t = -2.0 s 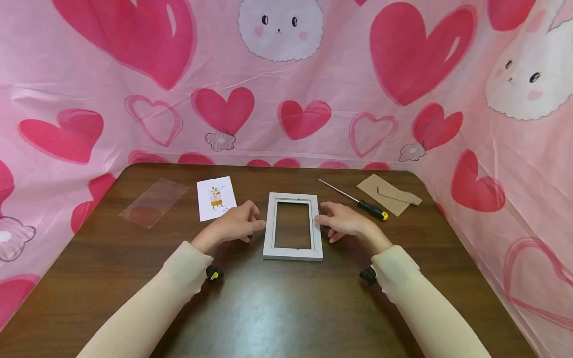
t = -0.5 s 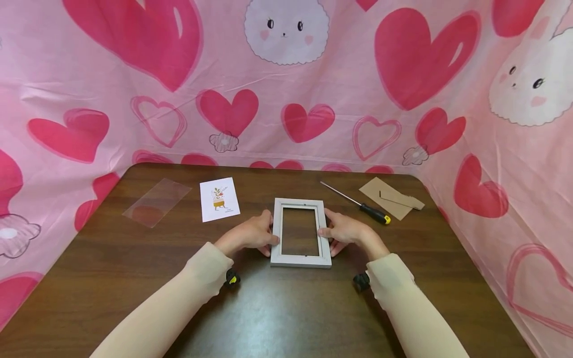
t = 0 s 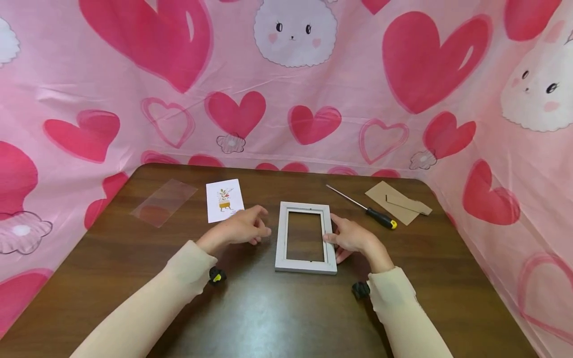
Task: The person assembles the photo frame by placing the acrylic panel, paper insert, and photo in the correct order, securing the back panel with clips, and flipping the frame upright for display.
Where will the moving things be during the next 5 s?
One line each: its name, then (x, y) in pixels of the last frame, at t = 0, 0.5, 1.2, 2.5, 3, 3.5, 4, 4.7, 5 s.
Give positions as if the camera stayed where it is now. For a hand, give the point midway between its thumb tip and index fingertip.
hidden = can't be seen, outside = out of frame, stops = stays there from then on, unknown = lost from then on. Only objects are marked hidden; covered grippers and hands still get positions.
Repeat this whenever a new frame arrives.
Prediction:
clear acrylic panel: (166, 204) (166, 204) (166, 199) hidden (193, 187) (247, 193) (286, 208) (305, 226) (306, 226)
left hand: (267, 225) (198, 181) (153, 203) unknown

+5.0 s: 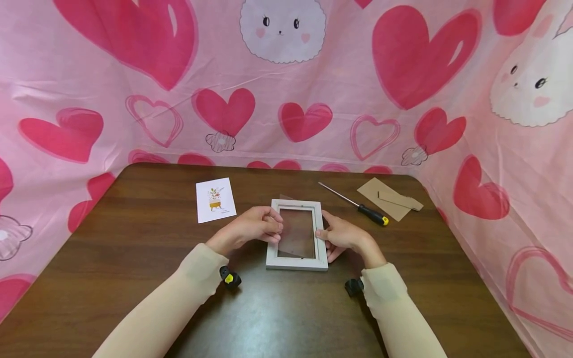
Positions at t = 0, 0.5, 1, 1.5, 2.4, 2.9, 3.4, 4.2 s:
left hand: (282, 228) (283, 230) (284, 230) (284, 222) (285, 228) (285, 231) (284, 223) (236, 189)

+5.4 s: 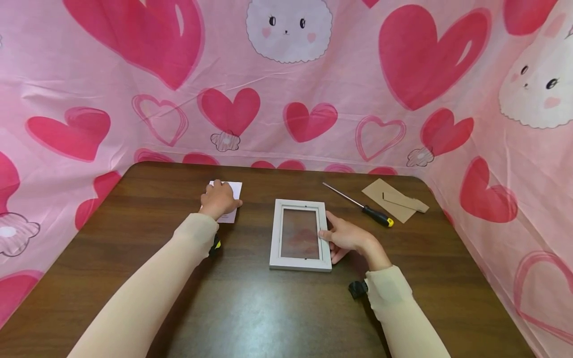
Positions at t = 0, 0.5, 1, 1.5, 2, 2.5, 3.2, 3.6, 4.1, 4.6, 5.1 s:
white illustrated photo card: (222, 201) (223, 203) (224, 203) (221, 203) (218, 200) (239, 180) (234, 190) (251, 189) (271, 200) (283, 215) (291, 225)
left hand: (232, 197) (233, 196) (234, 198) (236, 201) (235, 194) (230, 184) (230, 173) (240, 173) (257, 188) (271, 204) (279, 214)

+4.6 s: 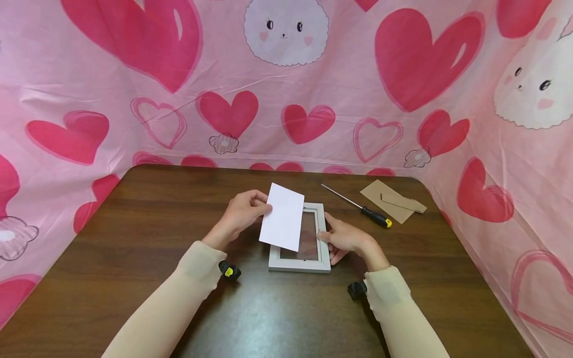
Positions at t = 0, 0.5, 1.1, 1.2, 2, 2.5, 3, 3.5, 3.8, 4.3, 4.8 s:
white illustrated photo card: (282, 217) (289, 226) (295, 230) (295, 231) (298, 234) stops
left hand: (269, 206) (277, 216) (281, 220) (281, 220) (284, 219) (287, 222) (287, 223) (286, 220) (279, 212) (271, 209) (271, 215)

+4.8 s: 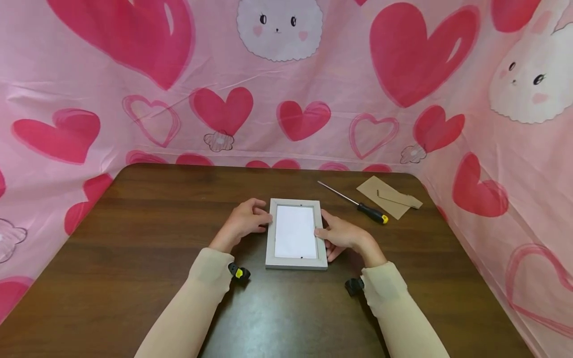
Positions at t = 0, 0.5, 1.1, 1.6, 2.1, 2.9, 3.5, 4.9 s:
brown back panel with stand: (388, 198) (388, 198) (388, 198) (387, 197) (386, 197) (388, 200) (393, 198) (361, 177)
right hand: (316, 223) (316, 223) (358, 185) (395, 184) (396, 193) (401, 201) (408, 195) (376, 175)

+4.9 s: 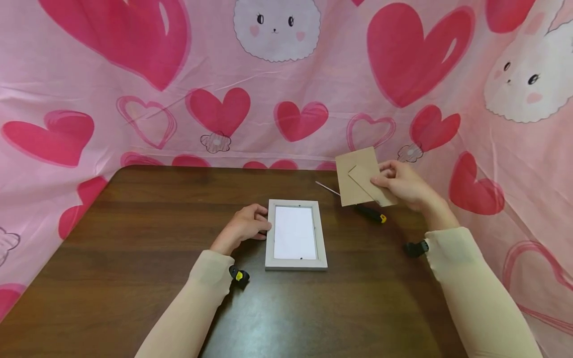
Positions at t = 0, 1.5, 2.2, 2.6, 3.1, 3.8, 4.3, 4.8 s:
brown back panel with stand: (360, 177) (297, 228) (296, 231) stops
right hand: (374, 175) (311, 225) (311, 230) (310, 229) (305, 226) stops

